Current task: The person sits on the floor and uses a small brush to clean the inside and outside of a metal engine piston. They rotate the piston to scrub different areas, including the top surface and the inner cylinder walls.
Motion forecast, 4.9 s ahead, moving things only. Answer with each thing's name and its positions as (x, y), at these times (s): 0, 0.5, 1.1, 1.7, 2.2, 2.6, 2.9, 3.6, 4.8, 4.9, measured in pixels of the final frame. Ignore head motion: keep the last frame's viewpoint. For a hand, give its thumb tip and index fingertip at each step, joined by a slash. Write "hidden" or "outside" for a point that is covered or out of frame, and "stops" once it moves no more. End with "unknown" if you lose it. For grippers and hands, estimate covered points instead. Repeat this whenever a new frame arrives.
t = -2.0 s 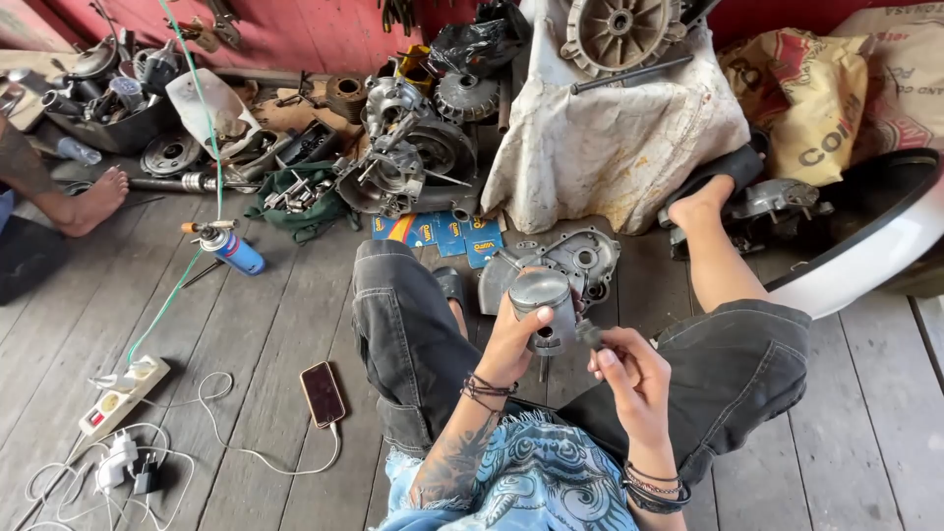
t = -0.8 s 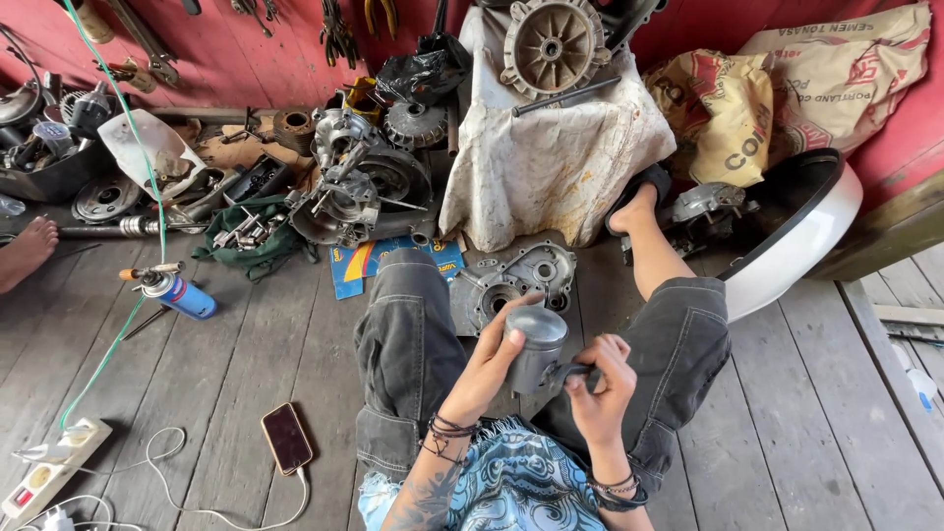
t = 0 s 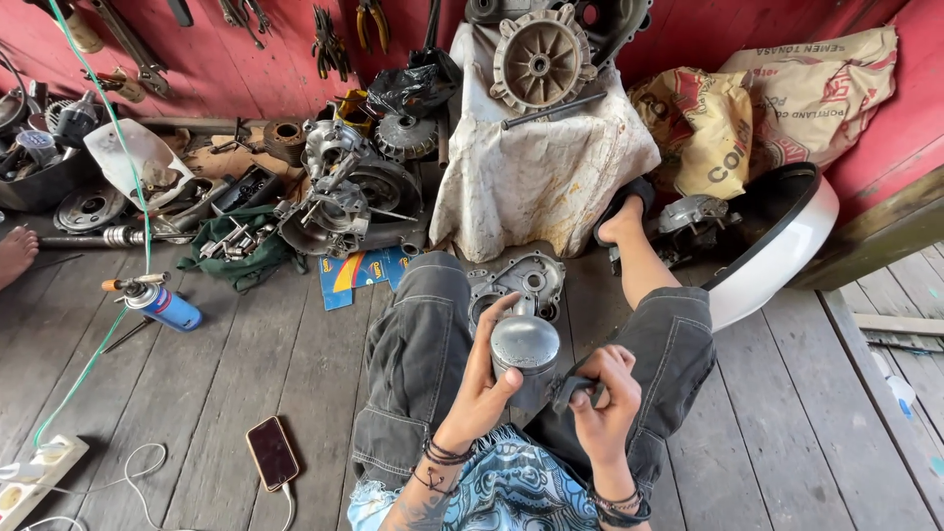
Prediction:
small black-handled brush: (580, 386) (590, 373) (568, 391) (575, 393) (581, 382) (566, 393) (579, 385) (574, 386) (570, 368) (562, 396)
left hand: (515, 372)/(517, 298) (539, 389)/(523, 305) (522, 373)/(522, 307) (513, 381)/(520, 299) (529, 400)/(530, 319) (523, 398)/(527, 313) (519, 398)/(534, 326) (490, 352)/(510, 301) (486, 356)/(504, 297) (488, 362)/(504, 301)
right hand: (573, 400)/(584, 396) (584, 385)/(595, 382) (561, 409)/(571, 400) (565, 409)/(579, 401) (571, 397)/(585, 393) (555, 406)/(573, 402) (570, 396)/(585, 395) (564, 401)/(574, 393) (562, 380)/(578, 378) (551, 415)/(560, 396)

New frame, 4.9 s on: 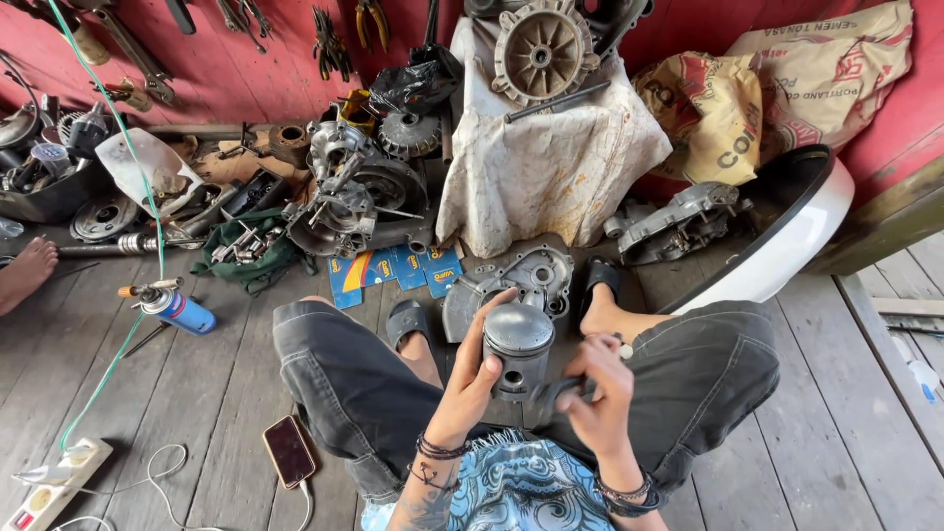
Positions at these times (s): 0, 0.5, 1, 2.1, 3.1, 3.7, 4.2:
silver metal engine piston: (516, 348) (526, 347) (523, 361) (529, 373) (506, 353) stops
small black-handled brush: (571, 389) (593, 339) (596, 352) (606, 388) (581, 367) (566, 366) (575, 346)
left hand: (494, 358)/(510, 295) (521, 379)/(521, 296) (563, 396)/(535, 330) (563, 411)/(541, 336) (538, 387)/(505, 317) (528, 380)/(491, 313) (537, 384)/(502, 314)
right hand: (560, 409)/(569, 390) (600, 338)/(585, 348) (600, 352)/(599, 360) (605, 387)/(603, 389) (580, 367)/(584, 371) (560, 358)/(566, 367) (572, 348)/(579, 355)

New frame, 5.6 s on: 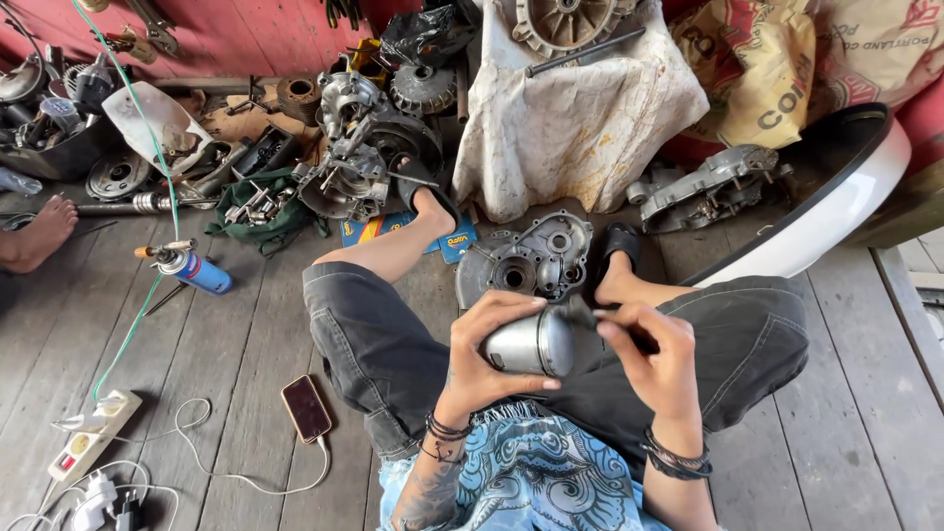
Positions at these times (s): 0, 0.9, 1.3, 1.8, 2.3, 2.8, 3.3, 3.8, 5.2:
silver metal engine piston: (529, 345) (519, 333) (557, 244) (578, 244) (599, 264) (595, 265) (612, 271) (598, 271) (575, 274)
small black-handled brush: (603, 320) (593, 303) (628, 207) (676, 240) (683, 286) (678, 263) (678, 284) (677, 269) (648, 303)
left hand: (566, 386)/(541, 305) (552, 373)/(523, 295) (545, 253)/(553, 207) (562, 267)/(572, 217) (569, 277)/(564, 233) (586, 296)/(578, 229) (605, 306)/(593, 234) (601, 302)/(573, 235) (553, 295)/(540, 212)
right hand: (602, 319)/(605, 336) (577, 301)/(584, 304) (623, 215)/(616, 205) (673, 245)/(670, 231) (676, 293)/(670, 279) (677, 266)/(680, 254) (670, 294)/(674, 280) (668, 270)/(668, 264) (630, 307)/(634, 305)

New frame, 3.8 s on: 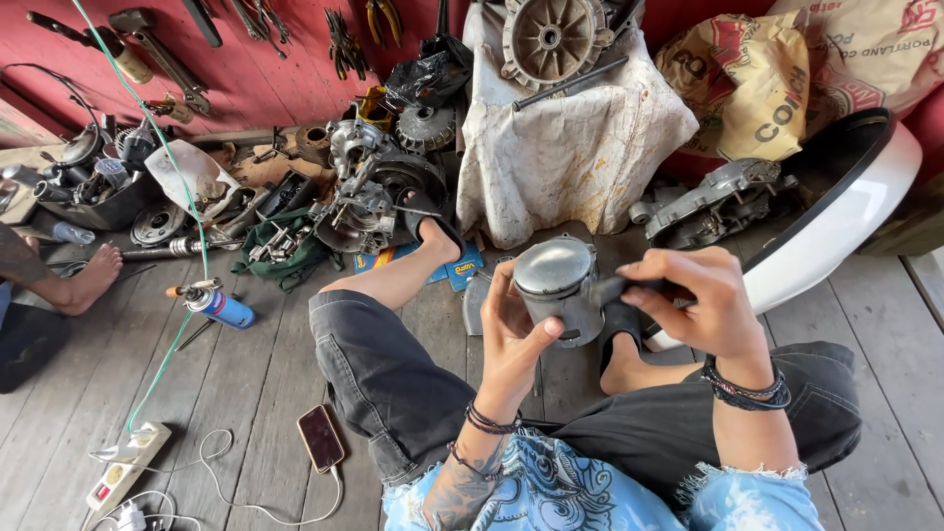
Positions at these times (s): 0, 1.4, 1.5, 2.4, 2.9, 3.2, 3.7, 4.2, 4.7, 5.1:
silver metal engine piston: (559, 291) (534, 294) (532, 290) (523, 290) (534, 284) (538, 281) (533, 280) (533, 276) (547, 257) (546, 247)
small black-handled brush: (634, 285) (608, 319) (605, 305) (617, 282) (601, 311) (606, 313) (603, 308) (596, 308) (614, 282) (611, 281)
left hand: (559, 320)/(536, 257) (508, 314)/(503, 237) (486, 308)/(501, 240) (520, 325)/(498, 254) (553, 322)/(507, 228) (563, 321)/(518, 231) (554, 303)/(508, 238) (506, 283)/(501, 238) (505, 268)/(540, 256) (511, 263)/(540, 252)
right hand: (624, 286)/(626, 280) (590, 324)/(595, 321) (596, 311)/(599, 307) (614, 288)/(616, 277) (593, 319)/(599, 313) (596, 318)/(601, 314) (594, 315)/(603, 310) (592, 309)/(593, 307) (608, 283)/(610, 281) (604, 281)/(607, 281)

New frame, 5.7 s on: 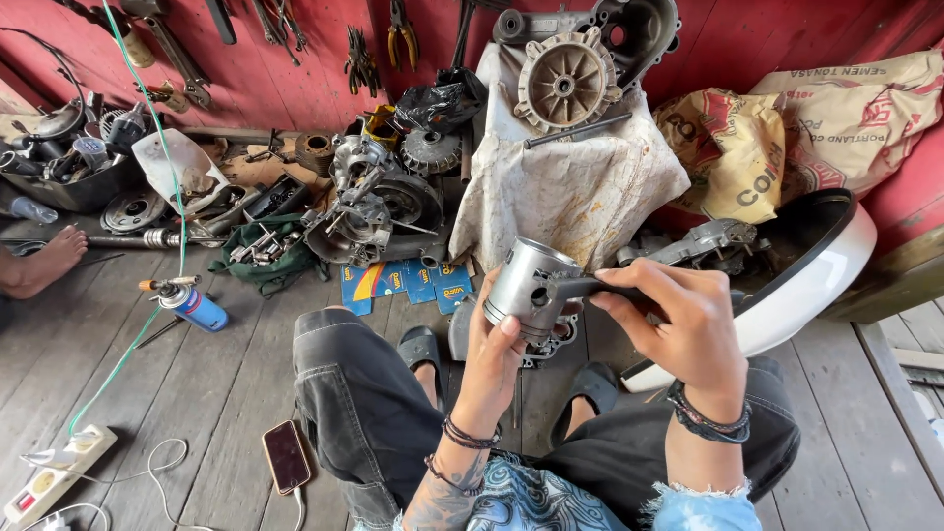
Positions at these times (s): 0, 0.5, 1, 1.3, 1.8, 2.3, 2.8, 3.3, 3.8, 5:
silver metal engine piston: (529, 289) (543, 288) (538, 302) (551, 320) (546, 321) (567, 334) (549, 331) (542, 325) stops
small black-handled brush: (603, 286) (609, 308) (602, 325) (605, 354) (609, 315) (632, 325) (621, 315) (612, 306) (618, 299) (619, 300)
left hand: (508, 322)/(518, 270) (529, 324)/(515, 267) (513, 341)/(515, 277) (530, 371)/(536, 272) (563, 378)/(521, 264) (592, 386)/(556, 279) (571, 381)/(540, 274) (574, 376)/(505, 267) stops
right hand: (598, 286)/(603, 285) (601, 324)/(606, 309) (595, 337)/(598, 322) (594, 372)/(600, 353) (603, 335)/(615, 312) (628, 345)/(635, 325) (621, 335)/(619, 318) (597, 320)/(613, 316) (599, 313)/(613, 310) (609, 314)/(620, 304)

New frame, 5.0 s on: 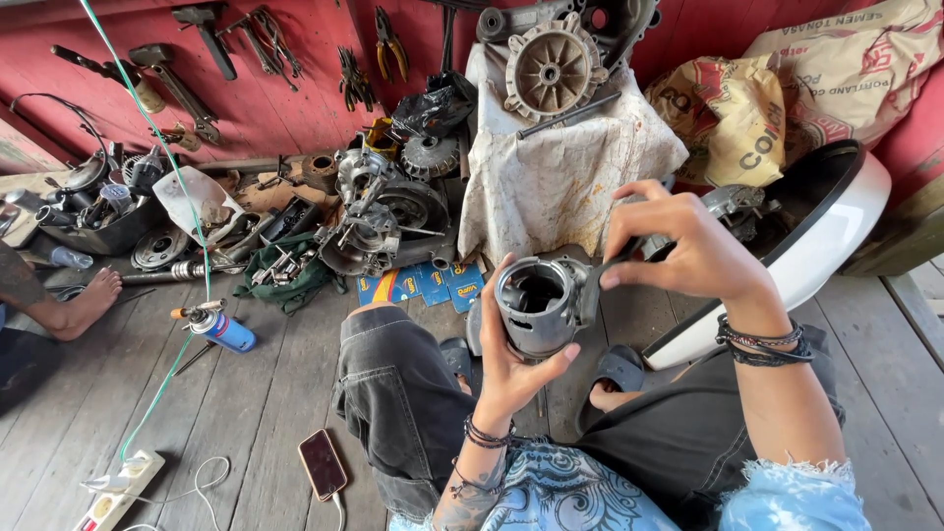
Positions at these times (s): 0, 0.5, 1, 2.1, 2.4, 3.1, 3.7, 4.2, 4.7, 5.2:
small black-handled brush: (608, 267) (611, 278) (609, 280) (606, 284) (605, 283) (601, 284) (607, 281) (600, 297) (609, 284) (600, 305)
left hand: (573, 346)/(501, 255) (580, 348)/(509, 254) (580, 350)/(508, 255) (577, 346)/(508, 252) (576, 347)/(505, 253) (575, 346)/(501, 253) (573, 340)/(513, 262) stops
right hand: (599, 281)/(609, 271) (599, 297)/(608, 285) (597, 302)/(607, 291) (589, 307)/(599, 292) (593, 298)/(601, 285) (593, 296)/(599, 278) (601, 285)/(616, 275) (593, 315)/(602, 296) (609, 297)/(625, 282) (600, 317)/(608, 301)

